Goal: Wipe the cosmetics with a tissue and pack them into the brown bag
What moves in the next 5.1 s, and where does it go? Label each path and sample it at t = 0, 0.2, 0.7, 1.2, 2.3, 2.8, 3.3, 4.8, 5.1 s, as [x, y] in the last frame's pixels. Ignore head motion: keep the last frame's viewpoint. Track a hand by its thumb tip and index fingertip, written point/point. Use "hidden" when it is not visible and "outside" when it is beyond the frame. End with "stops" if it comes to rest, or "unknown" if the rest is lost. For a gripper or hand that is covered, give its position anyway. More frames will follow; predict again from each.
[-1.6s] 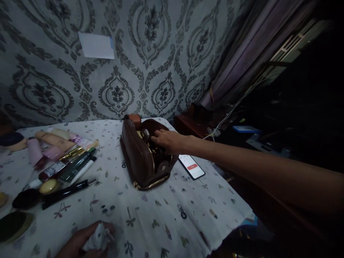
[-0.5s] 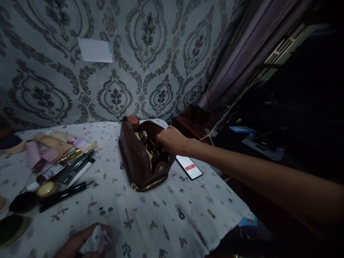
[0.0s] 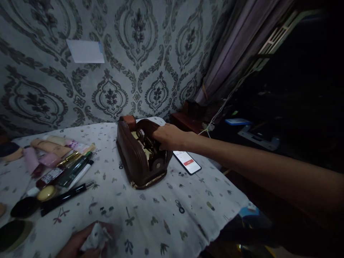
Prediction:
crumpled white tissue: hidden hidden [76, 241] hidden hidden [65, 207] [47, 215] [61, 216] [61, 220]
dark red bottle with white cap: [47, 179] [47, 179] [47, 179] [47, 179] hidden [84, 206] [81, 226] [82, 209] [84, 208]
right hand: [161, 145]/[156, 140] [153, 139]/[154, 139] [100, 215]/[119, 219] [73, 188]/[81, 193] [70, 189]/[64, 192] [86, 197]/[69, 211] [70, 215]/[62, 241] [72, 223]/[77, 208] [79, 213]/[79, 205]

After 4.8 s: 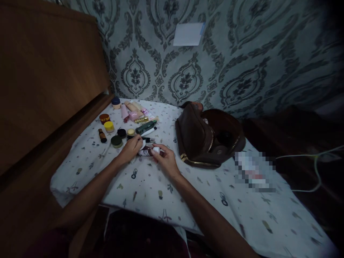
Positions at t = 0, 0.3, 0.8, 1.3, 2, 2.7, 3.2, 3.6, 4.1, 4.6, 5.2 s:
crumpled white tissue: [142, 145] [143, 147] [146, 151] [132, 159] [148, 147] [138, 153] [136, 159] [130, 144] [146, 151] stops
dark red bottle with white cap: [148, 150] [150, 150] [151, 151] [146, 154] [147, 157] [147, 157] [145, 161] [143, 161] [147, 160] [147, 160] [149, 154]
left hand: [143, 140]/[142, 144] [145, 141]/[141, 147] [152, 147]/[150, 148] [133, 155]/[134, 152] [146, 147]/[150, 146] [142, 151]/[145, 147] [140, 151]/[146, 148] [132, 140]/[136, 138] [146, 155]/[151, 145] [143, 157]/[149, 150] [141, 156]/[147, 148]
right hand: [151, 151]/[151, 146] [155, 148]/[153, 145] [154, 151]/[152, 144] [155, 150]/[155, 146] [152, 154]/[153, 149] [153, 155]/[152, 150] [151, 161]/[149, 156] [151, 159]/[149, 154] [151, 159]/[150, 153] [151, 157]/[148, 148] [154, 152]/[152, 145]

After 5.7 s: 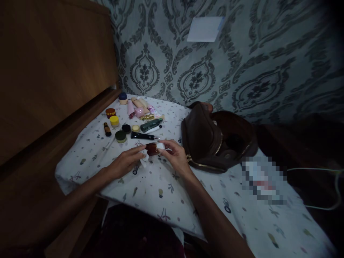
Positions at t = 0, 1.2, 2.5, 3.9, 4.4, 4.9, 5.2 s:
crumpled white tissue: [144, 157] [157, 150] [150, 146] [150, 143] [141, 137] [144, 138] [146, 141]
dark red bottle with white cap: [153, 149] [158, 153] [154, 149] [160, 143] [155, 142] [156, 144] [158, 144]
left hand: [139, 159]/[147, 157] [151, 152]/[158, 149] [147, 147]/[151, 143] [149, 144]/[150, 144] [148, 139]/[145, 136] [149, 141]/[144, 136] [152, 143]/[145, 139]
right hand: [158, 149]/[158, 142] [159, 144]/[163, 147] [158, 147]/[159, 144] [167, 140]/[167, 146] [165, 143]/[162, 140] [164, 144]/[164, 138] [163, 141]/[164, 138]

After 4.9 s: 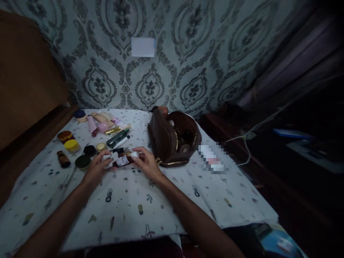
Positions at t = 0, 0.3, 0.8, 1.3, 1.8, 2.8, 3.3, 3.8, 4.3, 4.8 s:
crumpled white tissue: [110, 158] [111, 161] [120, 166] [132, 161] [182, 165] [179, 172] stops
dark red bottle with white cap: [124, 160] [126, 160] [131, 167] [141, 165] [198, 126] [186, 143] [185, 145] [184, 146] [184, 145] [184, 143]
left hand: [115, 160]/[110, 156] [118, 162]/[111, 159] [125, 163]/[122, 163] [134, 163]/[134, 162] [180, 170]/[183, 146] [174, 177]/[186, 154] stops
right hand: [131, 157]/[131, 151] [130, 155]/[131, 151] [138, 162]/[135, 161] [145, 162]/[144, 158] [206, 120]/[206, 116] [187, 141]/[188, 141] [187, 144]/[187, 142] [186, 143]/[185, 143] [184, 143]/[184, 141] [192, 148]/[194, 151]

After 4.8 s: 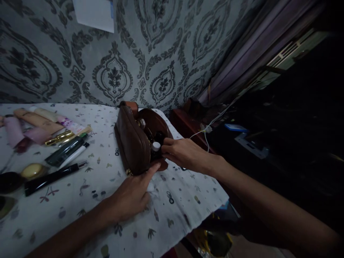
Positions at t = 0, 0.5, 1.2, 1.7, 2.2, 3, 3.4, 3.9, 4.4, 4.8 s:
crumpled white tissue: [150, 187] [150, 189] [146, 185] [76, 184] [68, 177] [55, 165] [33, 171] [40, 181] hidden hidden
green bottle: [65, 150] [65, 150] [65, 150] [65, 150] [70, 145] [78, 148] [75, 173] [61, 182] [39, 149] [66, 136]
left hand: [144, 193]/[159, 162] [144, 194]/[158, 167] [140, 194]/[152, 162] [70, 193]/[83, 187] [63, 156]/[58, 150] [72, 164]/[67, 162] [37, 163]/[40, 156] [64, 175]/[64, 171] [41, 138]/[38, 140] [73, 138]/[63, 135]
right hand: [164, 155]/[166, 157] [162, 168]/[164, 171] [164, 161]/[156, 160] unknown

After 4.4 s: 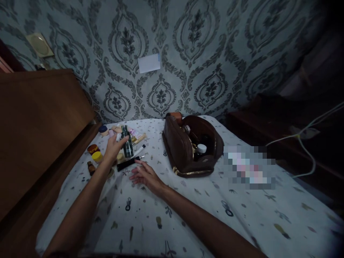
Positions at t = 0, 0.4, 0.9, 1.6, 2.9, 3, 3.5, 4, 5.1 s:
green bottle: [127, 143] [135, 140] [134, 143] [133, 148] stops
small jar with yellow lid: [97, 156] [97, 156] [97, 156] [97, 156] [98, 157] [97, 156] [113, 157] [142, 180] [138, 180]
left hand: [129, 137]/[126, 139] [138, 141]/[133, 139] [168, 137]/[172, 131] [176, 147]/[183, 139] [97, 156]/[96, 153] [98, 156]/[96, 152] [118, 162]/[116, 156] [132, 180]/[133, 168] [133, 173]/[136, 176]
right hand: [137, 166]/[134, 162] [136, 172]/[132, 176] [136, 184]/[133, 183] [207, 169]/[201, 157] [135, 193]/[130, 196] [134, 193]/[129, 195] [136, 186]/[133, 178] [139, 188]/[138, 169] [137, 189]/[137, 179]

